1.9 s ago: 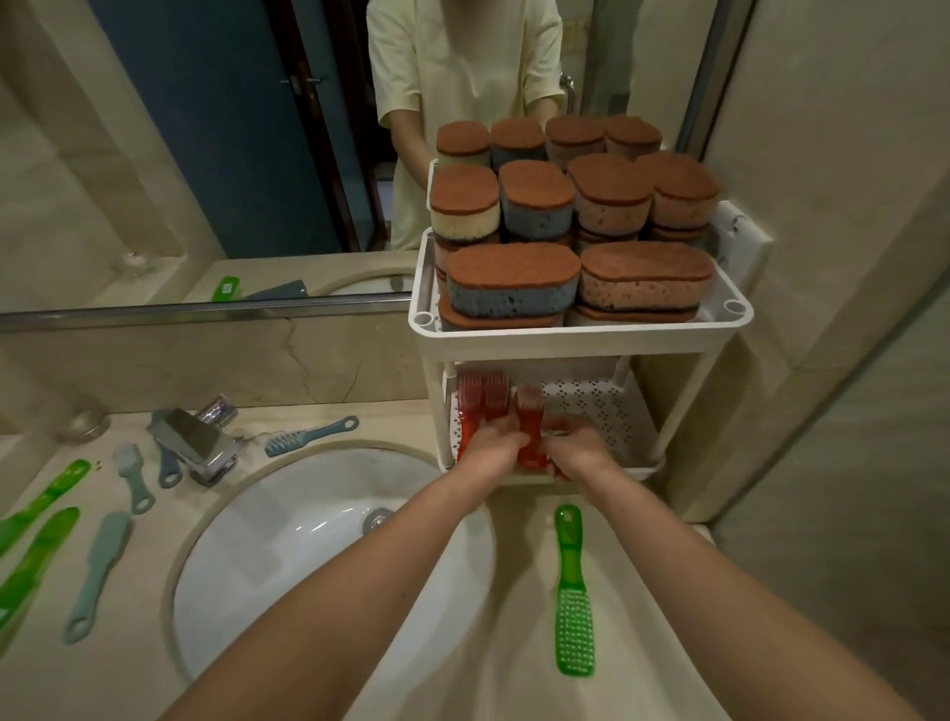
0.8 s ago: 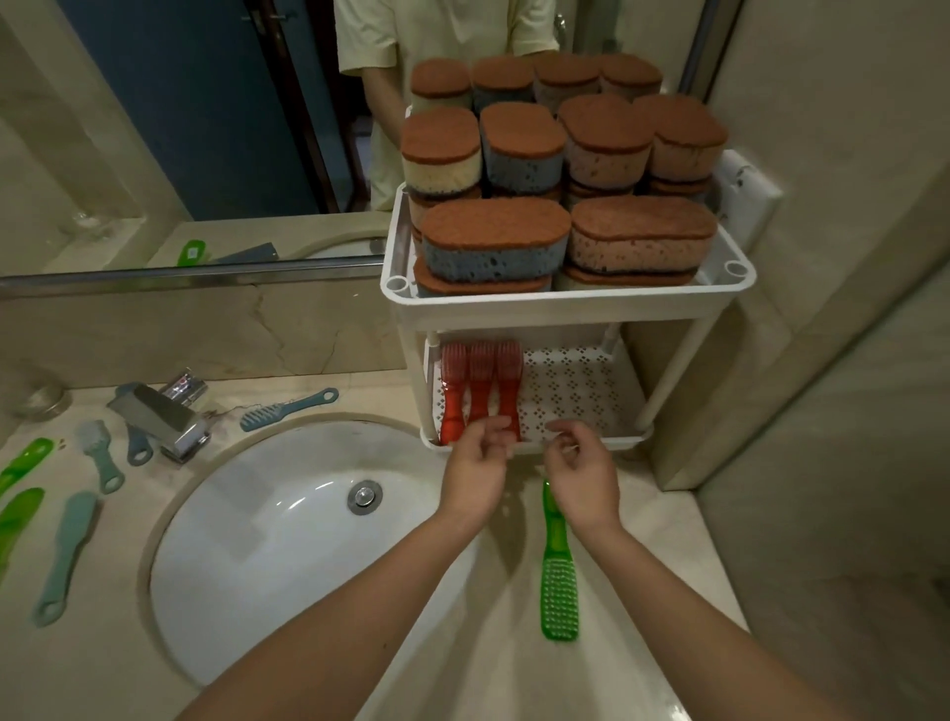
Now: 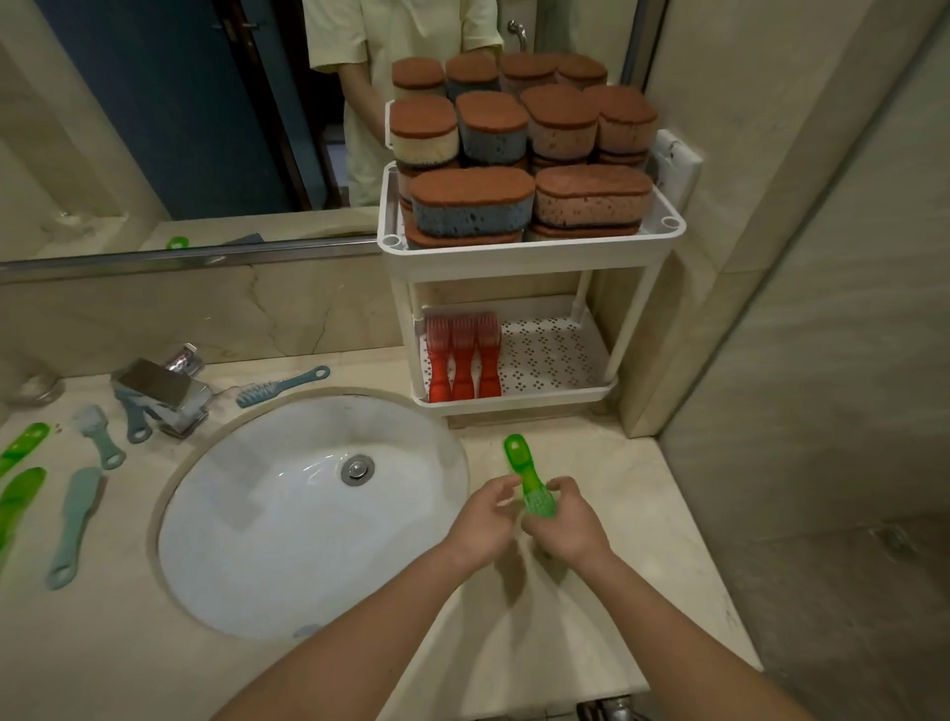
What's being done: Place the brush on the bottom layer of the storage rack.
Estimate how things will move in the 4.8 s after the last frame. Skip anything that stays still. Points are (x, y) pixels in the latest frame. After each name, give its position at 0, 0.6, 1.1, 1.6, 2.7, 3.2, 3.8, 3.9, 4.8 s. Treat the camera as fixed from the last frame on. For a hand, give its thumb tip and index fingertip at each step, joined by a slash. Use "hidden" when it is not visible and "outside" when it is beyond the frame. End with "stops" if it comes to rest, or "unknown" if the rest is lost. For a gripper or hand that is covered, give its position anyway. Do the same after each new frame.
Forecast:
bright green scrub brush: (531, 483) (504, 394) (468, 429) (519, 375) (439, 357) stops
bright green scrub brush: (13, 508) (13, 508) (13, 508) (13, 508) (13, 508) (13, 508) (13, 508) (13, 508) (9, 527)
left hand: (506, 516)/(516, 481) (489, 425)/(504, 414) (464, 412)/(477, 405) (483, 400)/(490, 359) (444, 412)/(450, 387) (413, 430)/(420, 400) (191, 519)/(194, 480) (140, 526)/(144, 488) outside
right hand: (524, 515)/(546, 488) (531, 381)/(490, 403) (499, 424)/(489, 413) (532, 387)/(524, 395) (452, 368)/(448, 376) (451, 401)/(436, 394) (252, 478)/(231, 472) (203, 487)/(183, 481) (5, 545)/outside

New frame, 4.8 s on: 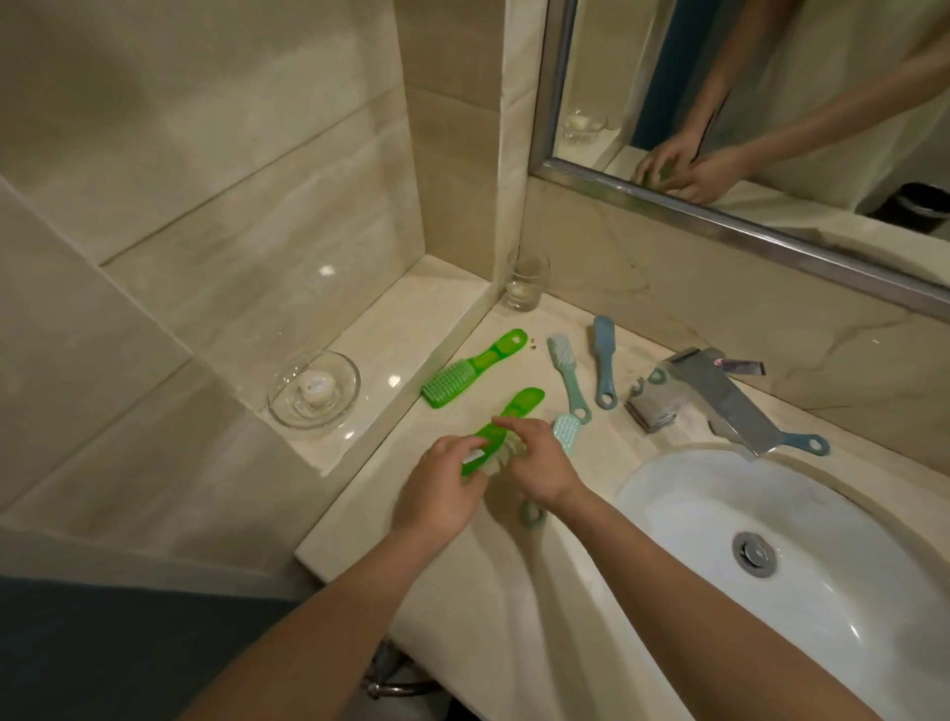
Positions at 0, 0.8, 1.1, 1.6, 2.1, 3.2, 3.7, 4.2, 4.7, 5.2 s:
bright green scrub brush: (497, 431) (424, 425) (410, 444) (438, 428) (580, 421) outside outside outside outside outside
bright green scrub brush: (473, 367) (480, 363) (484, 378) (499, 378) (648, 369) outside outside outside outside outside
left hand: (482, 474)/(488, 441) (436, 363)/(434, 375) (421, 377)/(424, 391) (433, 376)/(444, 386) (590, 369)/(603, 377) outside outside outside outside outside
right hand: (517, 465)/(494, 425) (469, 380)/(464, 369) (453, 408)/(443, 368) (483, 380)/(491, 367) (652, 370)/(647, 368) outside outside outside outside outside

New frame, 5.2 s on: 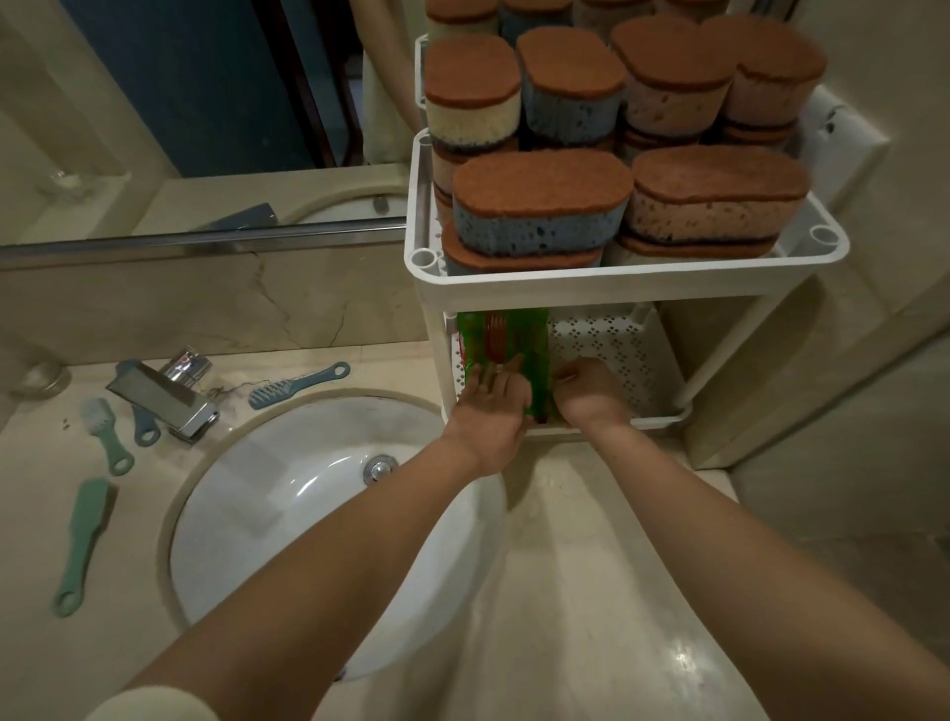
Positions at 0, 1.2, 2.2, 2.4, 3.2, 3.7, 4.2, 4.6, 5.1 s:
mint green brush: (82, 544) (82, 544) (82, 544) (82, 544) (82, 544) (81, 538) (61, 514) (45, 520) (61, 501)
mint green brush: (107, 436) (107, 436) (107, 436) (107, 436) (107, 436) (107, 436) (100, 436) (122, 447) (112, 481)
left hand: (523, 407)/(517, 391) (537, 405)/(542, 348) (527, 436)/(521, 385) (487, 456)/(502, 417) (137, 541)/(146, 511) (85, 531)/(62, 499) (42, 511)/(52, 497) (29, 511)/(44, 523) (46, 499)/(52, 515)
right hand: (555, 383)/(541, 388) (575, 386)/(560, 387) (555, 412)/(552, 384) (530, 422)/(520, 412) (222, 506)/(191, 507) (111, 501)/(106, 492) (84, 466)/(97, 453) (118, 469)/(139, 460) (102, 521)/(113, 536)

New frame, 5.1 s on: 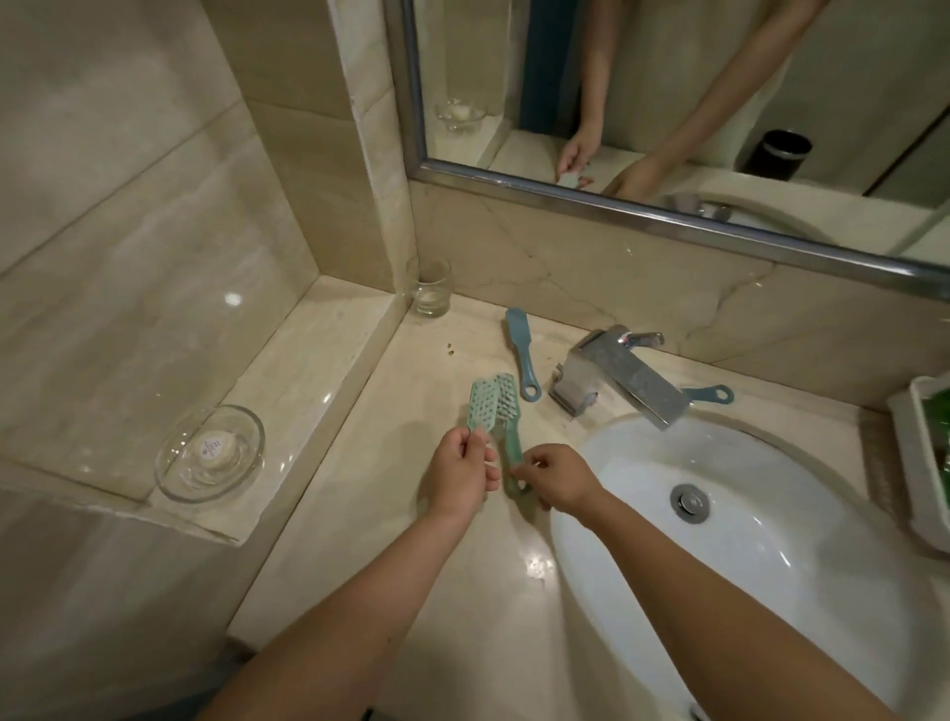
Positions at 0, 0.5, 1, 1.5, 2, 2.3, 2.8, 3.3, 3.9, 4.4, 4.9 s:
mint green brush: (478, 433) (624, 496) (892, 611) outside outside outside outside outside stops
mint green brush: (511, 428) (673, 508) (947, 624) outside outside outside outside outside outside stops
left hand: (478, 428)/(485, 447) (626, 503)/(634, 506) (905, 623)/(914, 632) outside outside outside outside outside outside (712, 472)/(698, 452) (644, 447)/(640, 442)
right hand: (514, 467)/(523, 487) (676, 552)/(683, 574) outside outside outside outside outside outside outside (729, 442)/(715, 408) (673, 413)/(653, 385)

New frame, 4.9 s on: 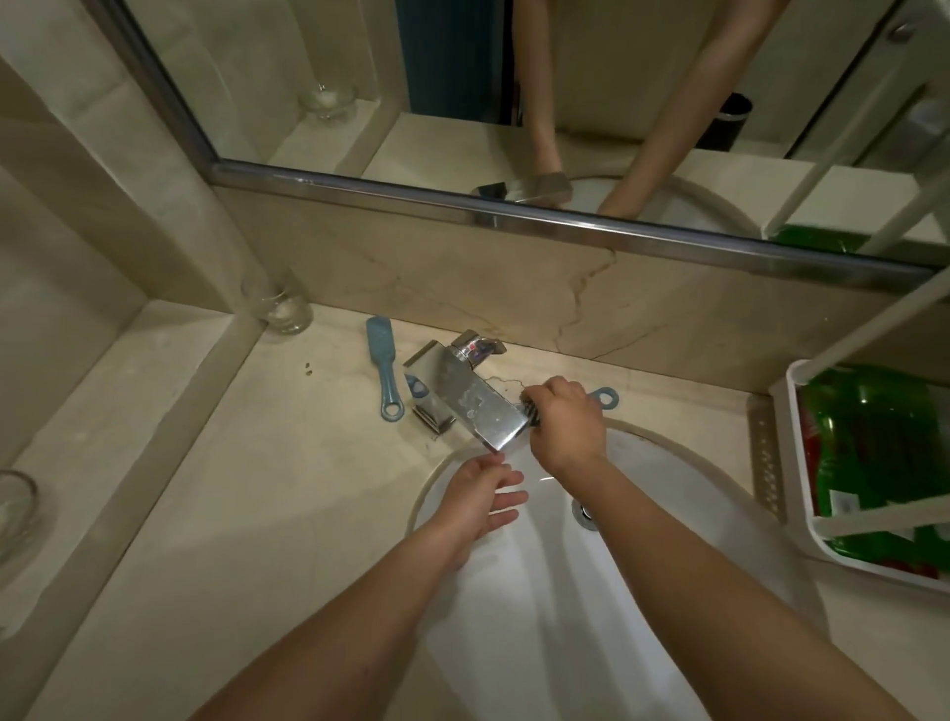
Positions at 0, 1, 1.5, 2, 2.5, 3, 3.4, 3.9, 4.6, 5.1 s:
blue brush: (568, 404) (328, 538) (287, 511) (305, 513) (457, 563) (682, 639) (882, 696) outside outside outside
blue brush: (384, 367) (384, 367) (382, 367) (360, 426) (537, 516) (788, 619) outside outside outside outside
left hand: (506, 465)/(507, 458) (306, 461)/(332, 473) (267, 441)/(295, 453) (284, 444)/(312, 456) (453, 479)/(479, 507) (691, 545)/(714, 581) (930, 618)/(935, 643) outside outside outside
right hand: (547, 420)/(528, 390) (369, 449)/(358, 419) (346, 418)/(375, 395) (371, 433)/(360, 439) (557, 519)/(533, 535) (818, 635)/(779, 657) outside outside outside outside

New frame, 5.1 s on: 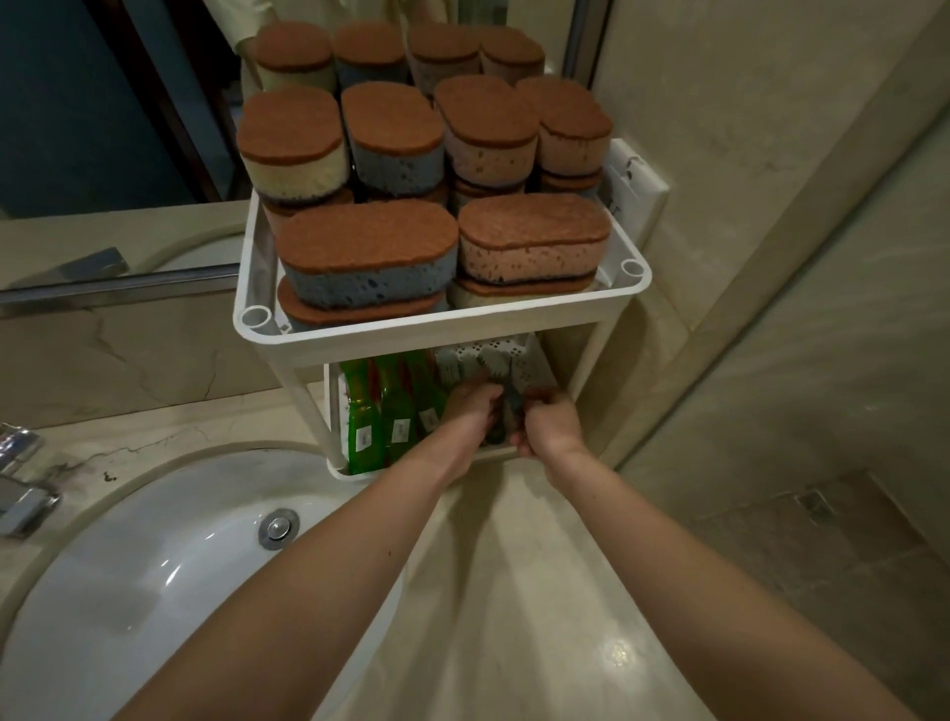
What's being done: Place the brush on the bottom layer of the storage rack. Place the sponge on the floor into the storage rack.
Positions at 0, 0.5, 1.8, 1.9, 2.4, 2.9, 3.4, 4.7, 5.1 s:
blue brush: (515, 401) (527, 386) (527, 389) (525, 387) (525, 387) (525, 387) (525, 387) hidden hidden
left hand: (496, 389)/(507, 379) (495, 362)/(517, 375) (499, 424)/(499, 393) (497, 417)/(498, 391) (476, 434)/(463, 401) (441, 446)/(446, 412) (436, 450)/(440, 420) outside outside
right hand: (532, 409)/(523, 396) (518, 421)/(522, 385) (532, 433)/(518, 406) (531, 431)/(517, 408) (506, 421)/(488, 406) (454, 355)/(428, 368) (455, 374)/(432, 382) outside outside

